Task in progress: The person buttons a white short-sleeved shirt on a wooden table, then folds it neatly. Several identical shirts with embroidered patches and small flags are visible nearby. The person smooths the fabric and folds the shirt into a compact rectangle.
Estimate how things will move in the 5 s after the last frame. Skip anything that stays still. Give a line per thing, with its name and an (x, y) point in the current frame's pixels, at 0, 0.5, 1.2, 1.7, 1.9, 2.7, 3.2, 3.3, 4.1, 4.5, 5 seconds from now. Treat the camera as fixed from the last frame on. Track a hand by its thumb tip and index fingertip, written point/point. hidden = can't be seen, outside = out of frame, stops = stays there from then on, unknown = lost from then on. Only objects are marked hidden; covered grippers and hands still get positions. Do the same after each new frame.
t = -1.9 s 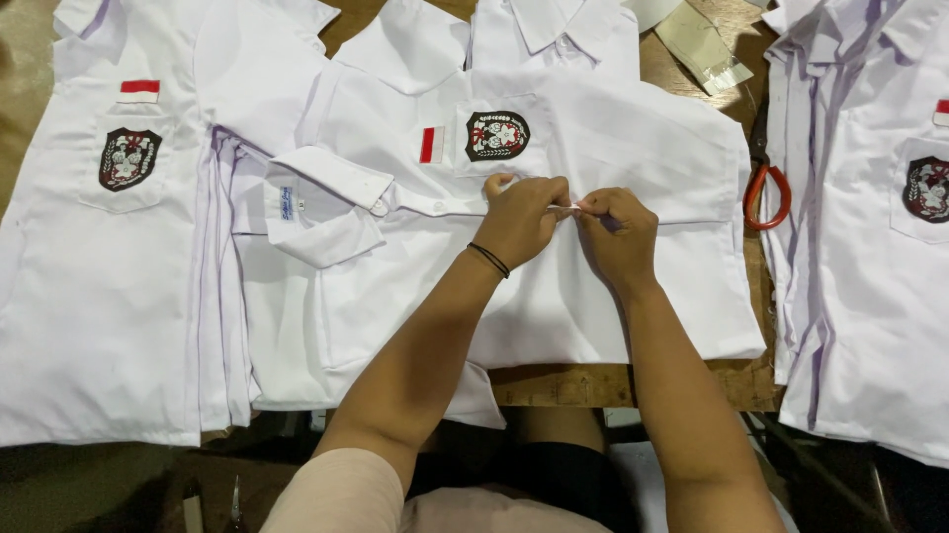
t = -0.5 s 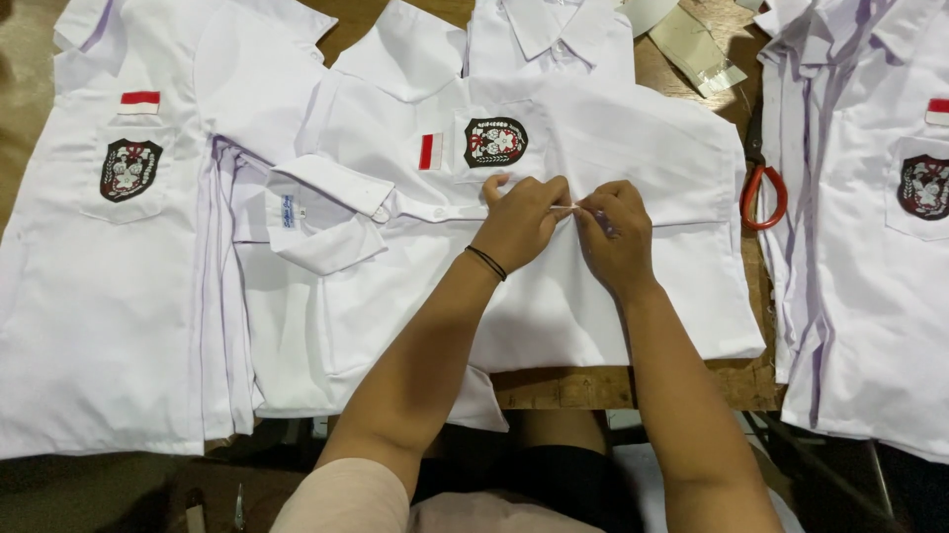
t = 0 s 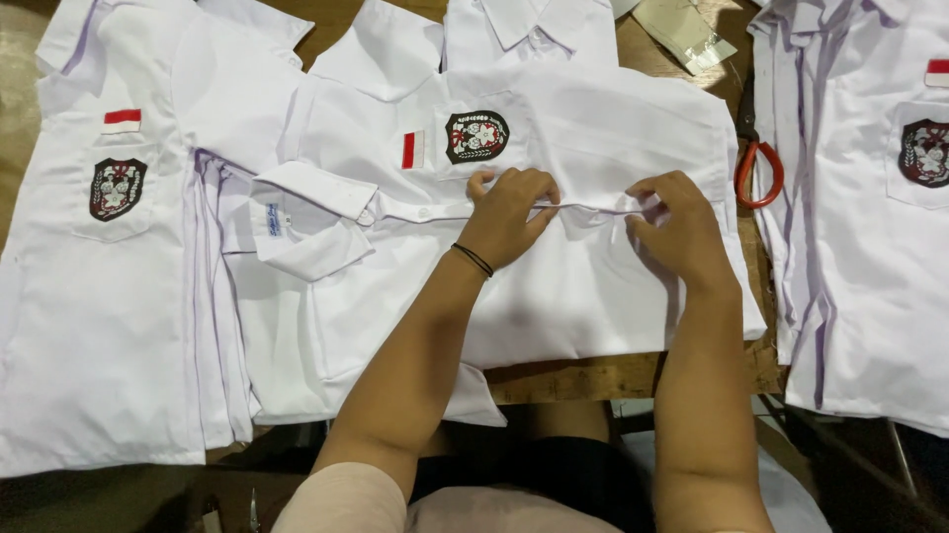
left hand: (552, 213)/(554, 204) (538, 217)/(546, 210) (601, 191)/(602, 178) (593, 186)/(596, 181) (604, 187)/(606, 182) (604, 194)/(602, 192) (611, 206)/(601, 195) (611, 206)/(602, 195) (606, 196)/(597, 188) (604, 194)/(595, 191) (601, 192)/(586, 188)
right hand: (632, 225)/(632, 197) (656, 189)/(651, 185) (607, 212)/(614, 205) (609, 215)/(619, 198) (606, 215)/(615, 195) (599, 214)/(604, 204) (602, 210)/(607, 207) (601, 210)/(610, 205) (607, 198)/(607, 182) (604, 201)/(608, 192) (602, 194)/(609, 199)

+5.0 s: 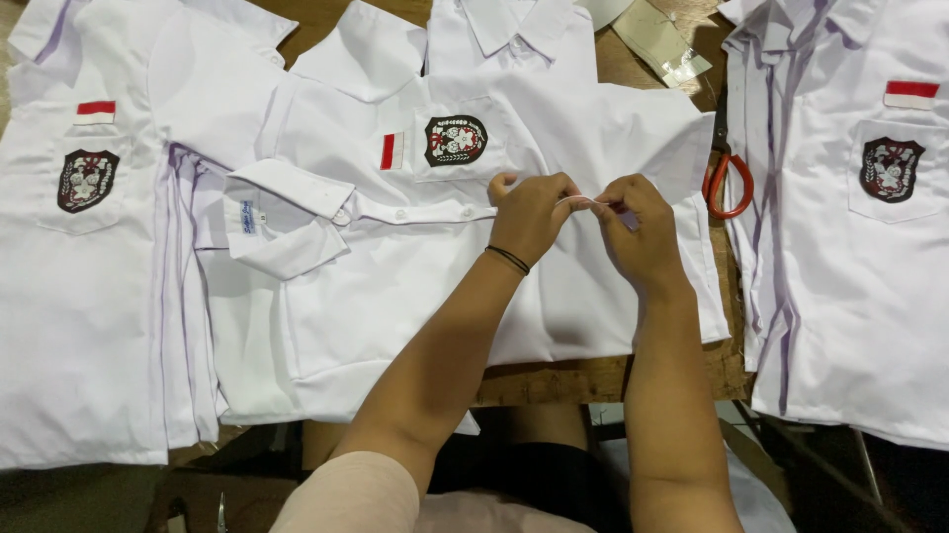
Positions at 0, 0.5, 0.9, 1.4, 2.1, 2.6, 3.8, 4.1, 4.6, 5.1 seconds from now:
white short-sleeved shirt with patch and flag: (483, 219) (483, 218) (483, 218) (483, 217) (482, 214) (486, 218) (504, 219) stops
left hand: (589, 199)/(574, 195) (578, 192)/(573, 197) (575, 194)/(577, 197) (582, 195)/(578, 186) (590, 196)/(585, 202) (586, 212)/(595, 210) (588, 215)/(607, 206) (590, 216)/(606, 207) (559, 226)/(609, 204) (561, 238)/(592, 218)
right hand: (589, 201)/(596, 206) (585, 199)/(591, 204) (585, 198)/(591, 203) (585, 197)/(595, 201) (601, 183)/(606, 198) (668, 185)/(678, 194) (692, 185)/(703, 189) (685, 187)/(698, 185) (740, 171)/(741, 171) (691, 212)/(703, 197)

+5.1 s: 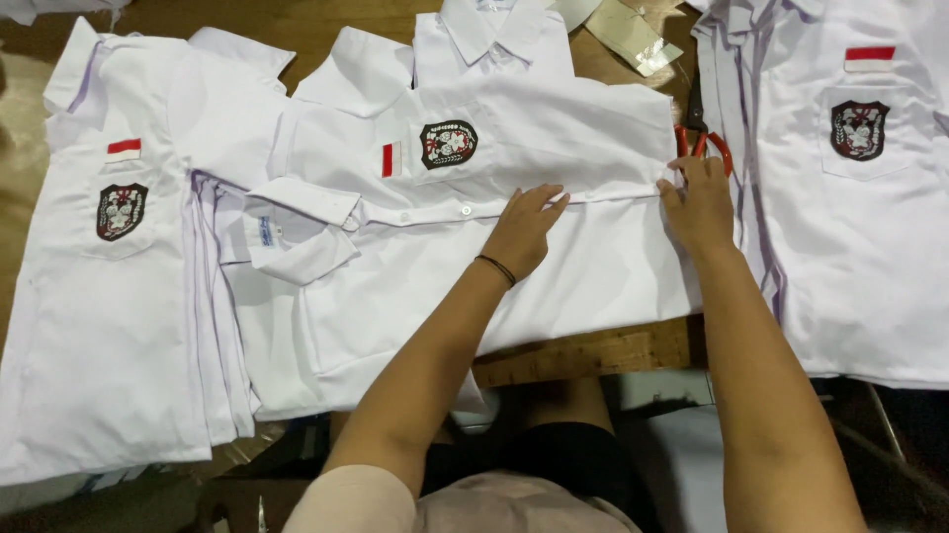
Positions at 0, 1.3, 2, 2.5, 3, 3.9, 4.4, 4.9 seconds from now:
white short-sleeved shirt with patch and flag: (483, 215) (513, 218) (499, 234) (474, 315) (472, 301) (474, 282) (473, 279) (463, 259)
left hand: (540, 221)/(567, 199) (400, 306)/(375, 269) (343, 350)/(326, 327) (277, 447)/(300, 418) (404, 302)/(402, 284) (289, 231)/(267, 208) (282, 231)/(272, 237) (215, 182)/(191, 182)
right hand: (662, 185)/(672, 169) (665, 239)/(699, 212) (648, 334)/(638, 318) (653, 411)/(637, 400) (537, 276)/(538, 245) (656, 217)/(668, 201) (650, 207)/(662, 203) (708, 151)/(727, 146)

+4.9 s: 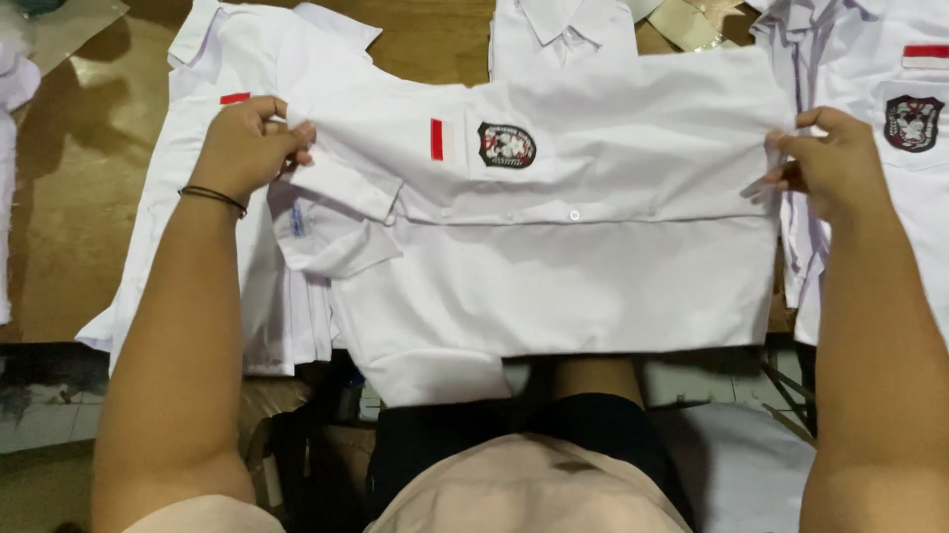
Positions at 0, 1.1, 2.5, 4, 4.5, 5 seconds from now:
white short-sleeved shirt with patch and flag: (526, 222) (496, 177) (482, 222) (500, 219) (503, 214) (503, 224)
left hand: (312, 131)/(293, 128) (332, 271)/(304, 276) (309, 366)/(335, 371) (351, 405)/(371, 418) (357, 278)/(330, 267) (331, 297)/(332, 279)
right hand: (770, 136)/(789, 132) (727, 229)/(727, 242) (726, 304)/(720, 303) (735, 318)/(739, 293) (725, 258)/(731, 246) (732, 269)/(734, 252)

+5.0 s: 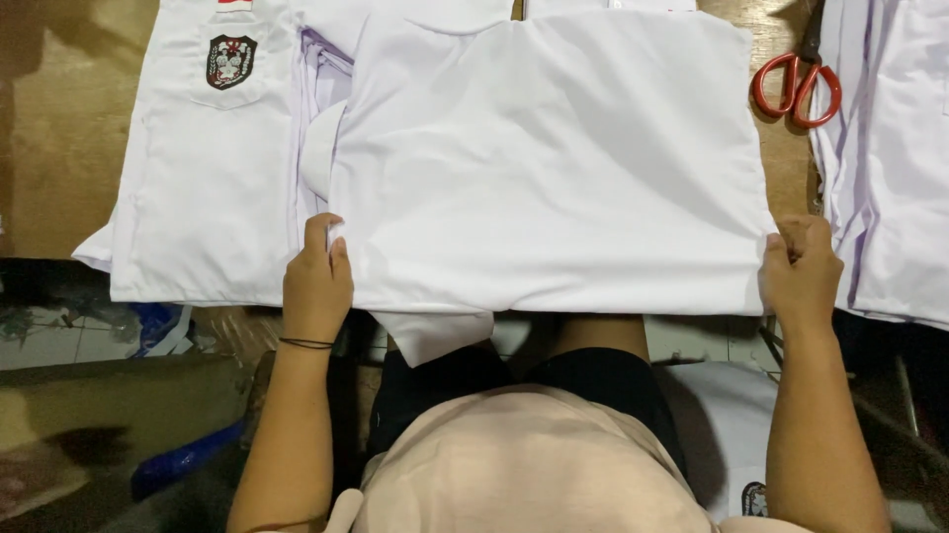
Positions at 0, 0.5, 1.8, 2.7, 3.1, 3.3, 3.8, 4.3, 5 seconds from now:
white short-sleeved shirt with patch and flag: (534, 172) (535, 160) (551, 158) (546, 159) (544, 161) (542, 166) (544, 171) stops
left hand: (337, 244)/(338, 223) (372, 138)/(372, 97) (458, 167)/(445, 130) (465, 215)/(453, 177) (464, 198)/(444, 150) (530, 145)/(529, 106) (504, 143)/(484, 109) stops
right hand: (780, 239)/(785, 221) (763, 142)/(764, 161) (743, 164)/(771, 139) (669, 225)/(699, 190) (643, 187)/(660, 146) (515, 159)/(513, 123) (632, 151)/(641, 124) (704, 151)/(734, 121) (617, 132)/(622, 104)

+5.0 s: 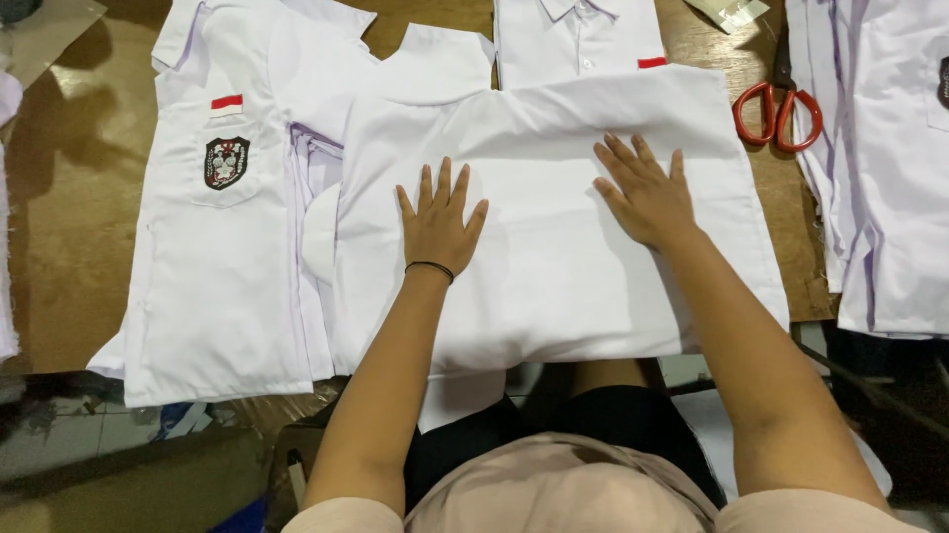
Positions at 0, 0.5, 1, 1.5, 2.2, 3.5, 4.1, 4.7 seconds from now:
white short-sleeved shirt with patch and flag: (537, 225) (531, 227) (531, 233) (526, 236) (529, 298) (530, 270) (533, 262) (529, 270)
left hand: (485, 200)/(465, 170) (459, 211)/(463, 187) (354, 342)/(324, 313) (334, 340)/(319, 311) (328, 417)/(343, 394) (496, 200)/(483, 168) (479, 204)/(474, 166) (476, 203)/(470, 168)
right hand: (596, 177)/(597, 148) (750, 204)/(760, 187) (762, 266)/(784, 277) (758, 280)/(776, 281) (784, 371)/(771, 361) (681, 180)/(699, 149) (486, 205)/(484, 173) (656, 181)/(669, 150)

